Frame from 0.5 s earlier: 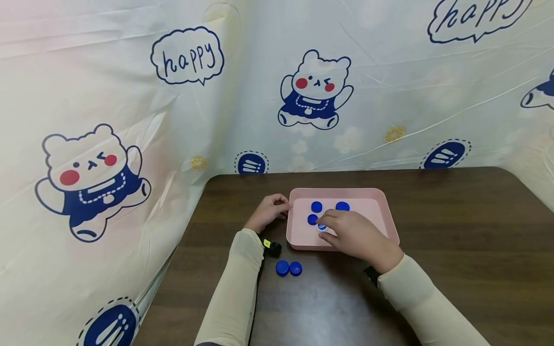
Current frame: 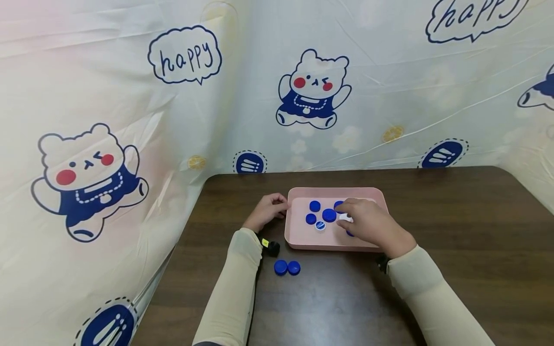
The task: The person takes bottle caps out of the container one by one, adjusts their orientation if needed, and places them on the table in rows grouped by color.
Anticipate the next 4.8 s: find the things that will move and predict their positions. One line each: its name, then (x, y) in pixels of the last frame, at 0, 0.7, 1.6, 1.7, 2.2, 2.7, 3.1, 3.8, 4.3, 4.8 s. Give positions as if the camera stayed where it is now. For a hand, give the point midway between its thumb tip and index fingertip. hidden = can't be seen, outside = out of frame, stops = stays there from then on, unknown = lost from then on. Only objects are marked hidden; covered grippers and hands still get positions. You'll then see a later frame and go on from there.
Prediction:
blue bottle cap: (351, 232) (351, 232) (352, 228) (352, 228) (351, 229) (351, 229) (351, 227) (346, 222) (341, 226) (323, 241)
right hand: (328, 218) (335, 221) (340, 228) (340, 228) (341, 230) (343, 232) (341, 228) (334, 224) (327, 229) (311, 246)

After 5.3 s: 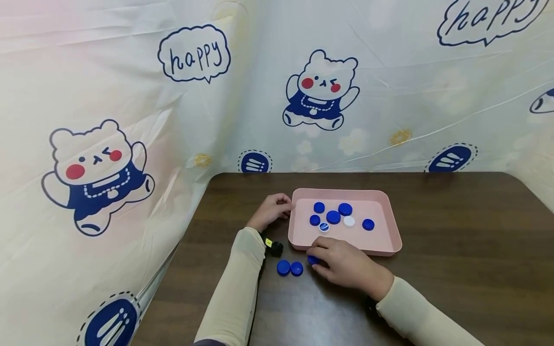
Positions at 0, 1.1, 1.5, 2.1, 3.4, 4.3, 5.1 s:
blue bottle cap: (313, 259) (311, 268) stops
right hand: (302, 262) (299, 271) (300, 272) (299, 273) (299, 273) (303, 261) (321, 239)

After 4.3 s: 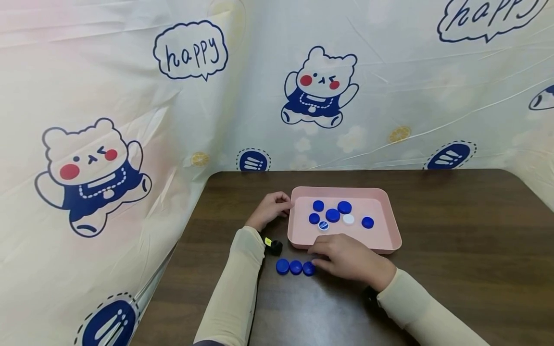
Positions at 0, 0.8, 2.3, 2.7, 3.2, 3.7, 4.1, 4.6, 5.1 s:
right hand: (302, 261) (321, 238) (341, 218) (344, 218) (349, 220) (353, 224) (356, 225) (356, 223) (358, 220)

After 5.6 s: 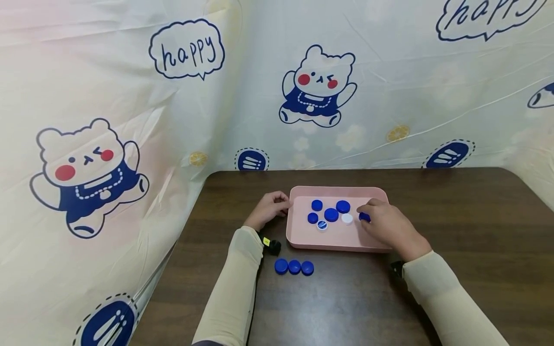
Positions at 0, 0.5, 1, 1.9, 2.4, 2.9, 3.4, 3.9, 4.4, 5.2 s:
blue bottle cap: (364, 217) (362, 219) (359, 220) (352, 220) (347, 227) (344, 230) (342, 231) (336, 237) (329, 247) (324, 253)
right hand: (353, 218) (349, 218) (347, 219) (338, 221) (333, 229) (330, 232) (328, 234) (322, 241) (315, 250) (312, 256)

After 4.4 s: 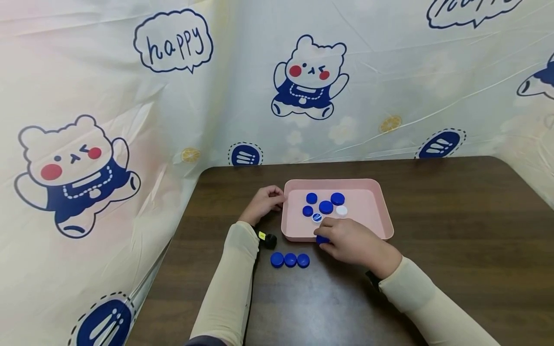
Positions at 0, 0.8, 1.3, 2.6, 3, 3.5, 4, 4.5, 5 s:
blue bottle cap: (323, 239) (319, 246) (318, 248) (315, 255) stops
right hand: (310, 243) (306, 249) (304, 251) (304, 258) (304, 259) (305, 261) stops

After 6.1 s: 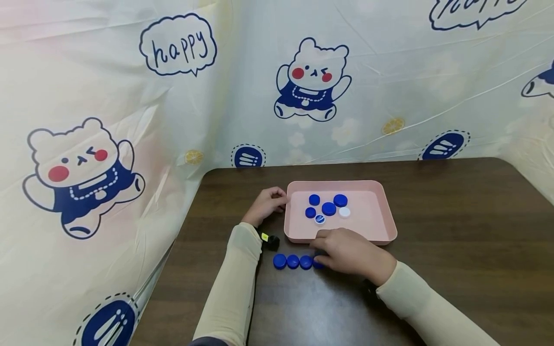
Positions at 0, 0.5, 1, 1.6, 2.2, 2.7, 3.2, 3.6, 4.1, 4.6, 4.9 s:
right hand: (305, 257) (306, 254) (312, 237) (315, 221) (311, 211) (313, 211) stops

